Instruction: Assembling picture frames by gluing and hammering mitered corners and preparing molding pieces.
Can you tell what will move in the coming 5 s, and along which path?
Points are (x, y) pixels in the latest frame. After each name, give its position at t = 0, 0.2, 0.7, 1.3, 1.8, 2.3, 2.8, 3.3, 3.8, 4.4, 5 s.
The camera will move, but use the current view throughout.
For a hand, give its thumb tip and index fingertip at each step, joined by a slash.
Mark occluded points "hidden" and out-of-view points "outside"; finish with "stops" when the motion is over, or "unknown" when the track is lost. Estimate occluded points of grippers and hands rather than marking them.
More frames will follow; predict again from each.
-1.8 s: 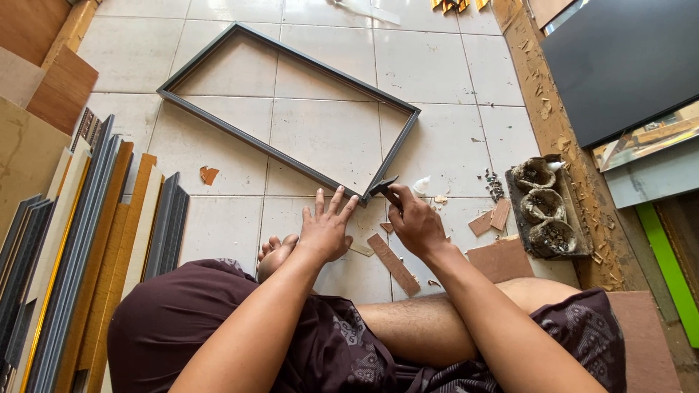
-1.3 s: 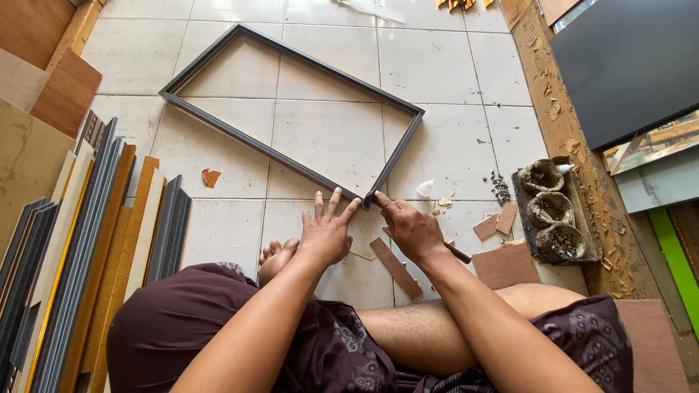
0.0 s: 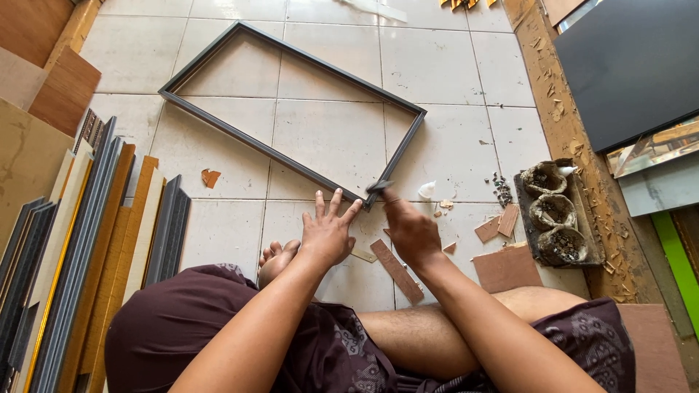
small hammer with wooden handle: (402, 214) (402, 211) (410, 233) (410, 226) (424, 235) (433, 243) stops
right hand: (387, 206)/(380, 185) (386, 204)/(380, 179) (383, 213)/(375, 195) (386, 221)/(390, 213) (412, 236)/(411, 231) (392, 245)/(399, 245) (372, 199)/(363, 194) (376, 199)/(368, 179) (368, 204)/(365, 188) (371, 198)/(364, 190) (370, 202)/(365, 198)

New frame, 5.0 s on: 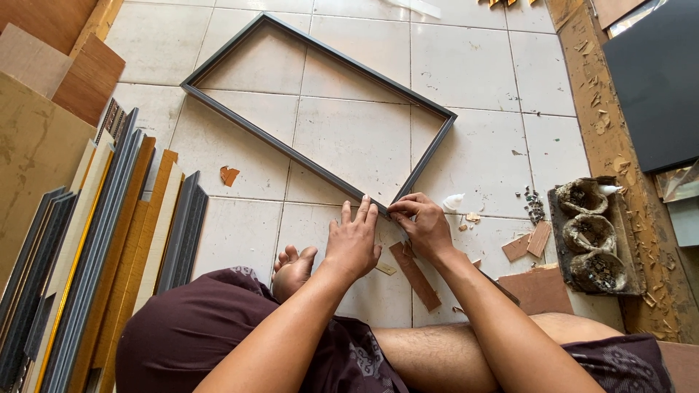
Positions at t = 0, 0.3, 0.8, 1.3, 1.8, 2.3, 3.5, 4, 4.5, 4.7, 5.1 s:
dark rectangular picture frame: (321, 110) (321, 110) (321, 110) (321, 110) (321, 110) (321, 110) (321, 110) (321, 110) (321, 110) (321, 110) (307, 120)
small hammer with wooden handle: (455, 264) (455, 264) (455, 264) (455, 264) (455, 264) (452, 239) (429, 240) (431, 225) (427, 228) (426, 229) (455, 246)
left hand: (376, 247)/(372, 208) (376, 247)/(371, 207) (376, 248)/(372, 208) (376, 248)/(372, 208) (374, 247)/(370, 207) (372, 245)/(374, 204) (362, 237)/(378, 206) (361, 236)/(377, 206) (363, 236)/(378, 207) (366, 239)/(378, 209) (376, 230)/(359, 205)
right hand: (392, 214)/(388, 209) (392, 214)/(387, 209) (392, 214)/(387, 208) (391, 214)/(387, 208) (399, 207)/(402, 195) (426, 231)/(437, 226) (404, 227)/(399, 203) (416, 215)/(416, 192) (408, 218)/(405, 196) (406, 220)/(404, 199) (430, 232)/(435, 254)

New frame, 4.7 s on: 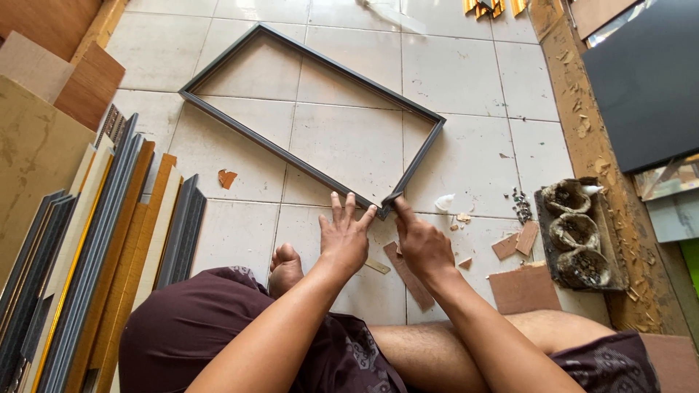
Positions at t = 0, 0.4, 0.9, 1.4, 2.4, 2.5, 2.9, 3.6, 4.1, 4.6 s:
dark rectangular picture frame: (316, 117) (302, 121) (312, 117) (358, 118) (385, 110) (384, 107) (382, 101) (378, 112) (374, 111) (398, 117)
small hammer with wooden handle: (417, 227) (445, 244) (450, 277) (456, 295) stops
left hand: (359, 238)/(371, 209) (369, 230)/(353, 205) (335, 214)/(344, 204) (384, 253)/(385, 211) (399, 263)/(403, 215) (395, 260)/(400, 213) (384, 260)/(390, 213) (390, 258)/(392, 214) (393, 241)/(379, 217) (378, 230)/(373, 216)
right hand: (398, 219)/(396, 199) (421, 230)/(426, 252) (440, 256)/(442, 257) (505, 236)/(503, 231) (545, 218)/(541, 214) (541, 221)/(537, 217) (543, 226)/(540, 218) (535, 233)/(534, 229) (505, 179)/(508, 174) (423, 206)/(420, 194)

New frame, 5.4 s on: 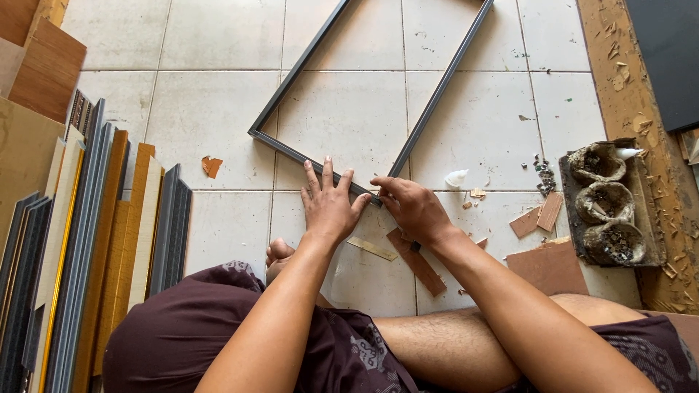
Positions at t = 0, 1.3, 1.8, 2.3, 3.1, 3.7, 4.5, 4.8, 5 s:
right hand: (385, 196)/(372, 177) (383, 201)/(373, 182) (390, 194)/(378, 177) (381, 202)/(374, 185) (381, 205)/(372, 196) (383, 193)/(374, 189) (389, 194)/(379, 186) (394, 226)/(392, 222) (390, 219)/(389, 221)

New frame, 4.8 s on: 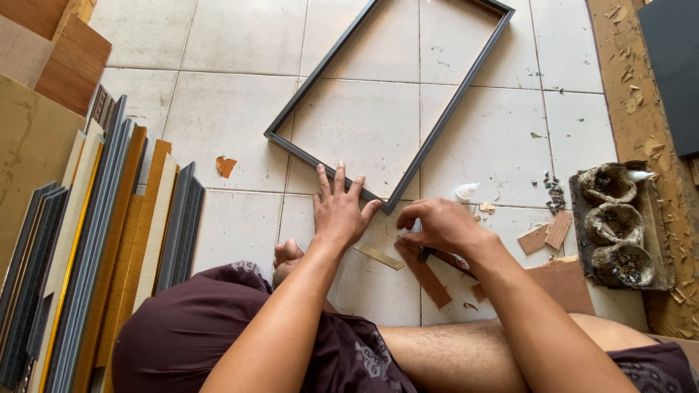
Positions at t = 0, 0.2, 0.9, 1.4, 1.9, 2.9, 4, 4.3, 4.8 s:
small hammer with wooden handle: (463, 265) (463, 265) (463, 265) (463, 265) (463, 265) (463, 265) (434, 219) stops
left hand: (380, 202)/(362, 181) (379, 202)/(362, 181) (380, 203)/(362, 181) (380, 203)/(362, 181) (381, 202)/(362, 181) (380, 202)/(363, 180) (383, 199)/(334, 159) (381, 198)/(329, 161) (378, 196)/(325, 159)
right hand: (406, 236)/(405, 232) (403, 230)/(402, 232) (396, 204)/(383, 199) (397, 203)/(389, 180) (396, 204)/(391, 179) (408, 196)/(409, 180) (415, 212)/(407, 187) (413, 219)/(401, 191) (410, 218)/(397, 188)

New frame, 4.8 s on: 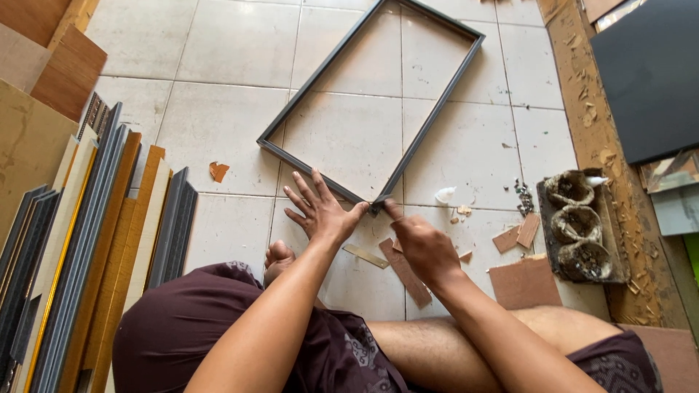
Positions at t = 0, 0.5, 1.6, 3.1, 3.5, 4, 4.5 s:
small hammer with wooden handle: (415, 233) (419, 216) (430, 242) (446, 261) stops
left hand: (365, 208)/(315, 171) (367, 206)/(314, 171) (364, 211)/(325, 169) (371, 216)/(340, 180) stops
right hand: (395, 227)/(383, 199) (406, 210)/(404, 182) (410, 240)/(415, 240) (507, 206)/(506, 199) (505, 206)/(504, 205) (407, 180)/(405, 172) (379, 210)/(370, 203)

